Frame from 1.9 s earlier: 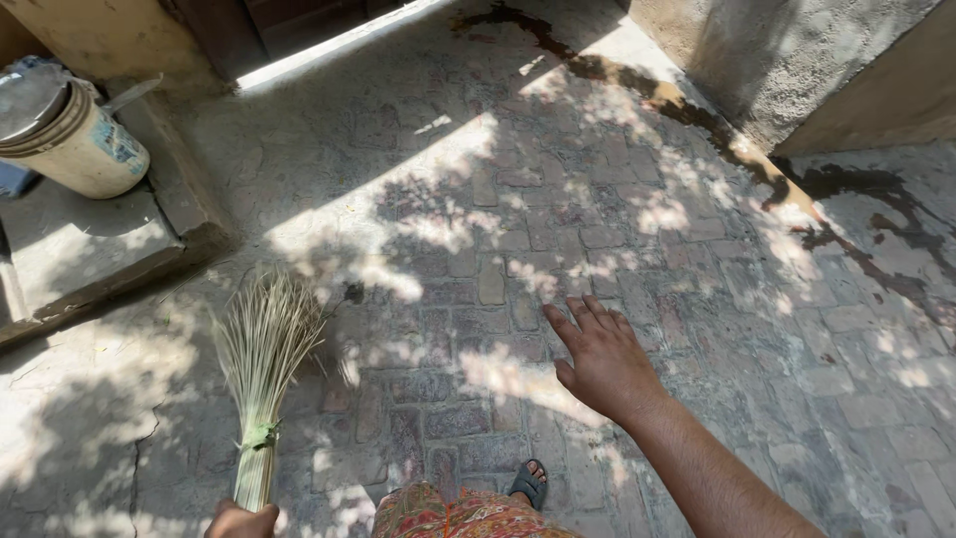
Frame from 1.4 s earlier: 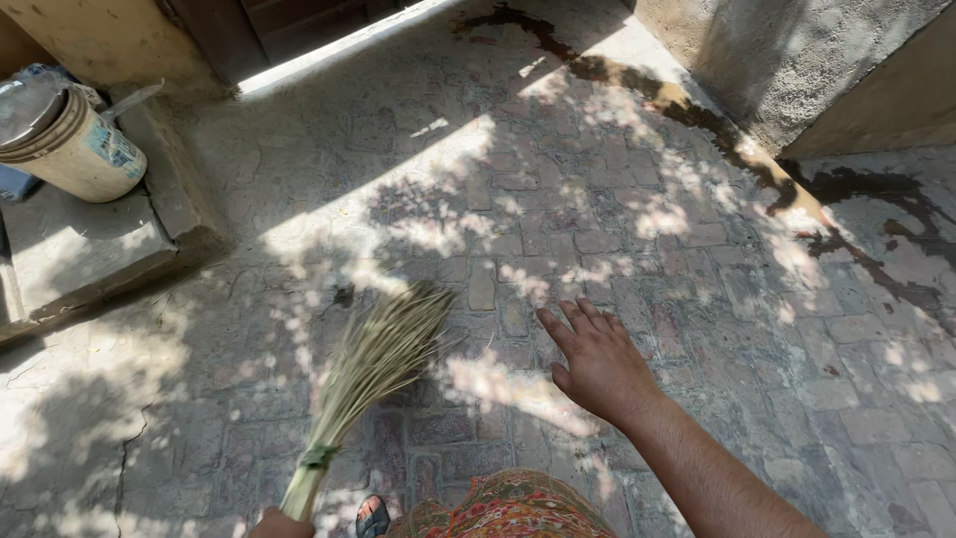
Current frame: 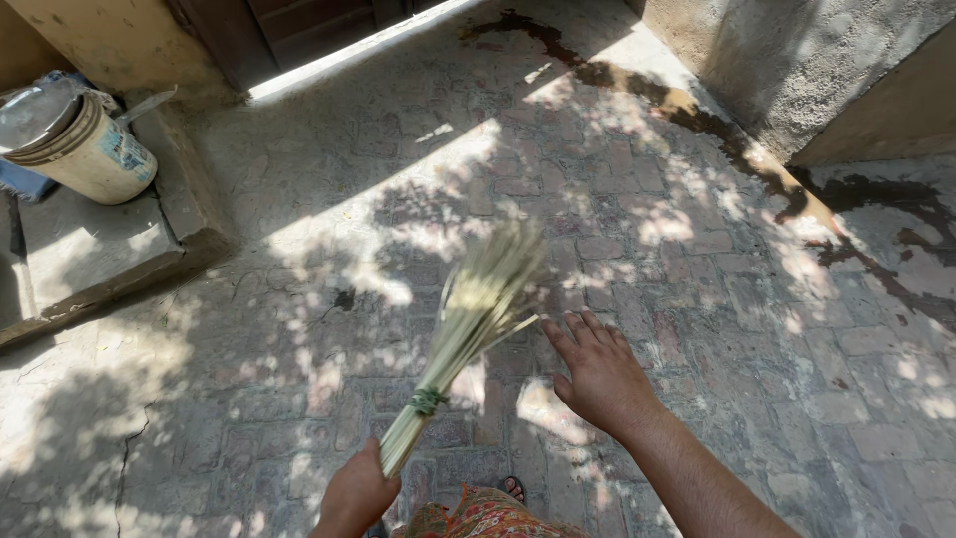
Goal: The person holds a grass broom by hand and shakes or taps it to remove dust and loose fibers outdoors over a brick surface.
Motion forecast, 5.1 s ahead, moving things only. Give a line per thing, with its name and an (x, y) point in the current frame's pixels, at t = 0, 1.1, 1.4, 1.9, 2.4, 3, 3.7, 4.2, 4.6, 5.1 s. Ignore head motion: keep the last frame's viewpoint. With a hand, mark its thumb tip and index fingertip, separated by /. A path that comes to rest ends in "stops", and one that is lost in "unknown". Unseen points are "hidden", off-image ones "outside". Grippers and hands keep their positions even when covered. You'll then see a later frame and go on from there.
grass broom with green tie: (459, 344) (502, 327) (484, 291) (624, 290) (566, 259) (642, 187) (656, 158) (666, 229) (682, 148) (668, 204)
left hand: (394, 480)/(378, 458) (468, 429)/(460, 415) (481, 393)/(464, 381) (543, 342)/(528, 326) (539, 369)/(523, 356) (585, 206)/(578, 208) (609, 153)/(599, 151) (595, 175)/(588, 172) (637, 152)/(627, 150) (611, 167)/(606, 165)
right hand: (558, 380)/(549, 323) (755, 347)/(758, 294) (783, 297)/(786, 249) (788, 235)/(789, 191) (808, 205)/(794, 164) (886, 227)/(869, 187) (910, 239)/(897, 201) (903, 235)/(891, 196) (913, 243)/(901, 205) (917, 242)/(901, 204)

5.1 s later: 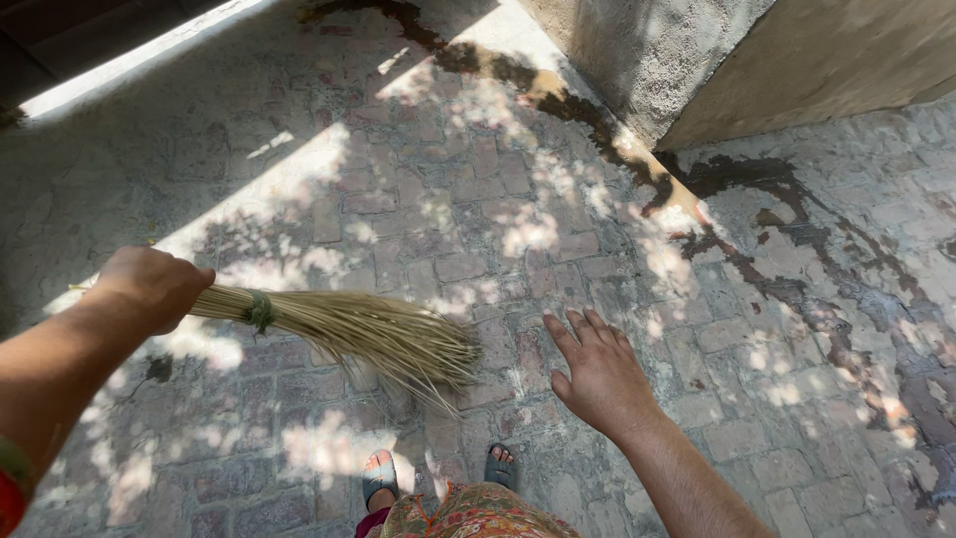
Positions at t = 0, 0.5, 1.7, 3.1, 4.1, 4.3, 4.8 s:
grass broom with green tie: (311, 318) (327, 244) (393, 365) (324, 406) (413, 488) (383, 425) outside
left hand: (174, 300)/(184, 290) (173, 259)/(194, 246) (294, 450)/(292, 446) outside (453, 485)/(451, 494) (376, 441)/(380, 444) outside
right hand: (561, 375)/(553, 319) (567, 365)/(563, 311) (575, 368)/(566, 313) (592, 386)/(569, 329) (595, 461)/(572, 399) (610, 501)/(588, 435) outside/(467, 483)

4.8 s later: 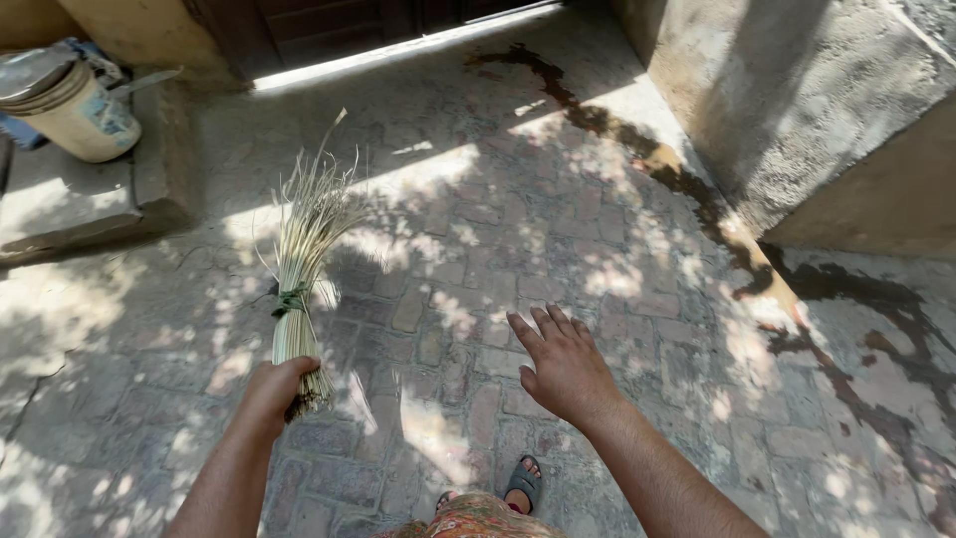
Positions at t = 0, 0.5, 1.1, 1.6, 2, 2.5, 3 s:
grass broom with green tie: (300, 269) (99, 334) outside outside outside stops
left hand: (313, 362)/(304, 374) (137, 472)/(95, 477) outside outside outside outside outside
right hand: (526, 371)/(516, 319) (313, 334)/(282, 289) (96, 235)/(52, 198) outside outside outside outside

